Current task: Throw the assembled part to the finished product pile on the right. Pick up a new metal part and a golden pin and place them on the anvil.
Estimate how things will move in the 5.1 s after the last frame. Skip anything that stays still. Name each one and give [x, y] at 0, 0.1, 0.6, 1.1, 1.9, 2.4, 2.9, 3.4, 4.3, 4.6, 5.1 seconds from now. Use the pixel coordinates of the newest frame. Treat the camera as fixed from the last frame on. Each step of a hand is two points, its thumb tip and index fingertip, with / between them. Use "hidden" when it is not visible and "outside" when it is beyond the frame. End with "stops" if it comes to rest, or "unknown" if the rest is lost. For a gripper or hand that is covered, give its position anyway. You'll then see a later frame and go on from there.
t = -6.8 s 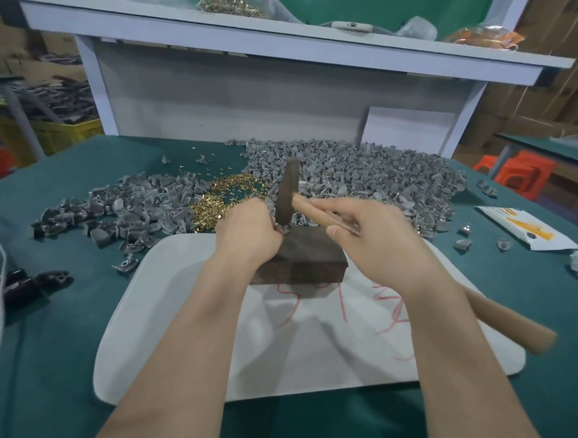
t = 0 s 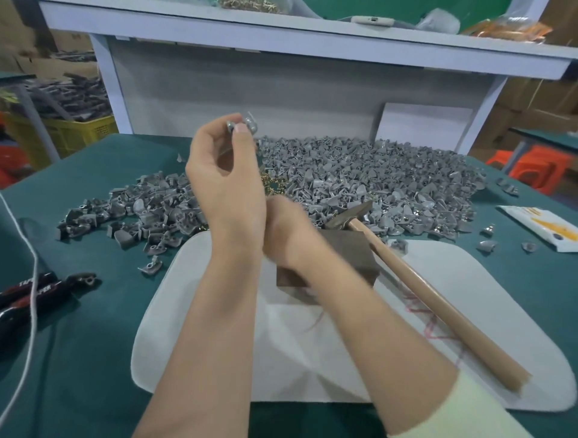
hammer with wooden handle: [420, 287] [420, 287] [420, 287] [438, 287] [447, 296] stops
small gray metal part: [242, 126] [249, 143] hidden hidden [330, 221] [331, 215] [331, 208] [326, 228] [322, 230] stops
left hand: [235, 126]/[243, 118] [244, 142]/[252, 136] [265, 217]/[269, 215] [284, 203]/[289, 203] [326, 219]/[326, 222] [328, 211]/[332, 208] [327, 199]/[331, 198] [321, 228]/[324, 222] [324, 228]/[321, 227] [322, 226]/[322, 227] [321, 229]/[321, 232]
right hand: [259, 223]/[249, 234] [308, 201]/[298, 209] [367, 201]/[356, 213] [352, 222]/[368, 237] [347, 215]/[336, 211] [337, 207]/[331, 203] [335, 198]/[332, 202] [327, 221]/[330, 227] [327, 223]/[326, 226] [325, 220]/[324, 223] [324, 220]/[322, 223]

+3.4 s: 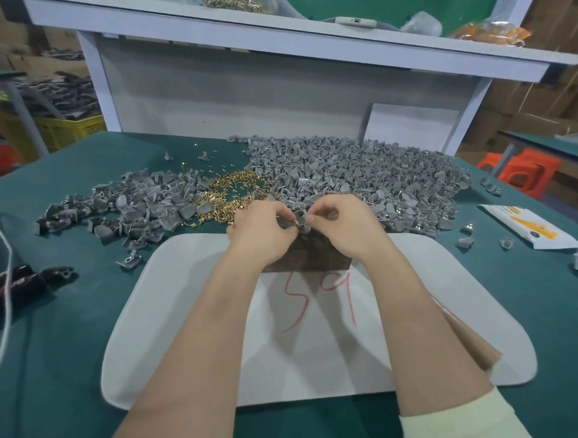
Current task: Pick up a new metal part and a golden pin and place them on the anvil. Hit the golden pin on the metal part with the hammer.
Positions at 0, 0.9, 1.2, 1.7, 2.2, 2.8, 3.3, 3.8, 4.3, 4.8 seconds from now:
hammer with wooden handle: [415, 287] [415, 287] [415, 287] [415, 287] [415, 287] [415, 287] [415, 287] [415, 287] [415, 287] [416, 268]
left hand: [297, 223]/[300, 217] [300, 223]/[297, 222] [299, 222]/[299, 223] [298, 225]/[296, 227] [296, 224]/[297, 227] [298, 223]/[297, 227] [298, 224]/[299, 230] [298, 225]/[297, 227] [295, 225]/[297, 230] [285, 222]/[287, 227]
right hand: [304, 217]/[305, 222] [304, 218]/[302, 221] [301, 215]/[301, 218] [300, 215]/[299, 218] [304, 214]/[302, 216] [307, 216]/[302, 224] [304, 214]/[302, 221] [308, 216]/[304, 218] [319, 207]/[317, 222] [364, 202]/[372, 209]

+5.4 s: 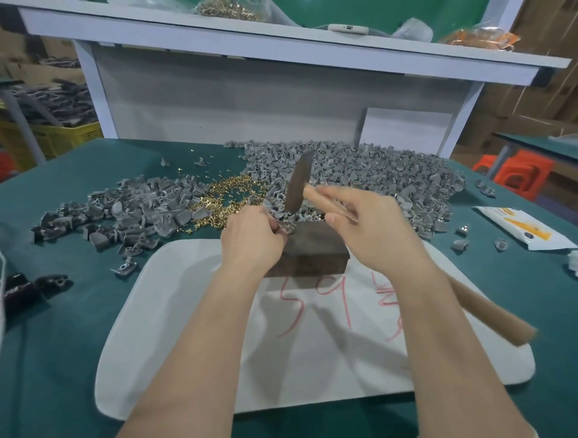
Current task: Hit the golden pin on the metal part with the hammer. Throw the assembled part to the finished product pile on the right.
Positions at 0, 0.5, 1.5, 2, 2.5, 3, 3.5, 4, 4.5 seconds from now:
hammer with wooden handle: [397, 250] [400, 255] [411, 284] [397, 281] [382, 277] stops
small gray metal part: [288, 228] [287, 228] [293, 230] [319, 168] hidden hidden hidden hidden hidden
small gray metal part: hidden hidden hidden hidden hidden [158, 207] [191, 197] [223, 188] [197, 186]
left hand: [281, 228]/[280, 233] [280, 227]/[281, 232] [283, 223]/[285, 232] [266, 196]/[260, 187] [193, 183]/[184, 165] [166, 204]/[166, 199] [170, 216]/[171, 214] [220, 191]/[217, 180] [196, 192]/[189, 192]
right hand: [327, 210]/[315, 180] [322, 209]/[310, 181] [354, 215]/[361, 227] [308, 177]/[311, 154] [198, 208]/[200, 212] [210, 217]/[205, 219] [202, 226]/[193, 237] [229, 183]/[222, 189] [239, 224]/[241, 222]

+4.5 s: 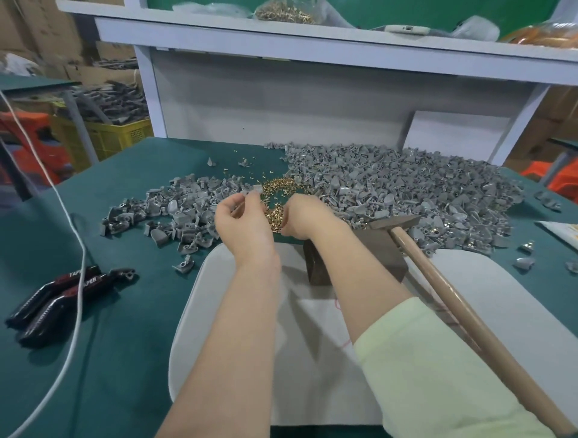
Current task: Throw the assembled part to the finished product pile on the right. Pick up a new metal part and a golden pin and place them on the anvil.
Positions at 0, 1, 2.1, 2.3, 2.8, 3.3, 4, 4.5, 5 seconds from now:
small gray metal part: [256, 190] [305, 184] [358, 236] [351, 235] stops
left hand: [254, 195]/[248, 195] [300, 185]/[298, 187] [351, 242]/[352, 242] [349, 239]/[350, 239] [347, 239]/[347, 238] [348, 239]/[349, 239] [348, 238]/[347, 238] [346, 239]/[346, 239] [345, 238]/[344, 241]
right hand: [287, 228]/[288, 226] [305, 185]/[303, 191] [368, 223]/[368, 225] [351, 235]/[350, 238] [354, 233]/[350, 237] [355, 234]/[351, 241] [356, 232]/[352, 237] [357, 233]/[354, 235] [359, 232]/[351, 229]

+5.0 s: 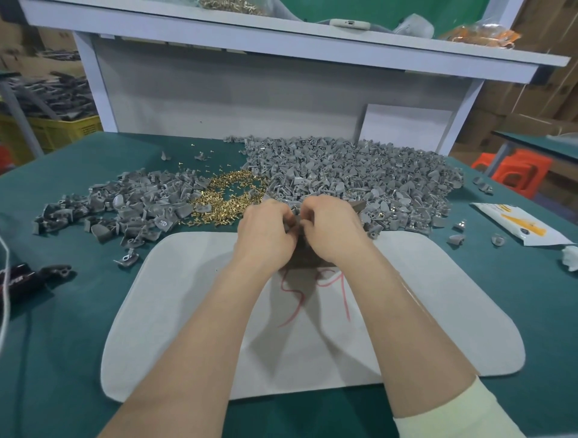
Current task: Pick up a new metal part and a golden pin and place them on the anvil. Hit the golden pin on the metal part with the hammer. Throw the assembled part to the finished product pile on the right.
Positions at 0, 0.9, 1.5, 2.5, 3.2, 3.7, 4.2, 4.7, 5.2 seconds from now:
hammer with wooden handle: [403, 283] [399, 276] [397, 246] [392, 244] [392, 275] stops
small gray metal part: [296, 223] [301, 225] [283, 222] [283, 221] [325, 200] hidden hidden hidden hidden
small gray metal part: hidden hidden hidden hidden hidden hidden [174, 200] [194, 183] [197, 176]
tiny golden pin: hidden [302, 223] hidden [284, 219] hidden hidden hidden hidden hidden
left hand: [293, 224]/[292, 227] [292, 224]/[293, 235] [277, 220]/[275, 227] [277, 222]/[277, 229] [286, 215]/[286, 217] [243, 175]/[236, 159] [178, 197]/[171, 183] [196, 184]/[198, 183] [199, 176]/[196, 175]
right hand: [306, 217]/[299, 215] [346, 223]/[358, 239] [327, 203]/[318, 167] [311, 211]/[295, 184] [317, 201]/[317, 195] [261, 175]/[267, 149] [214, 189]/[209, 189] [234, 192]/[231, 194] [235, 199]/[235, 200]

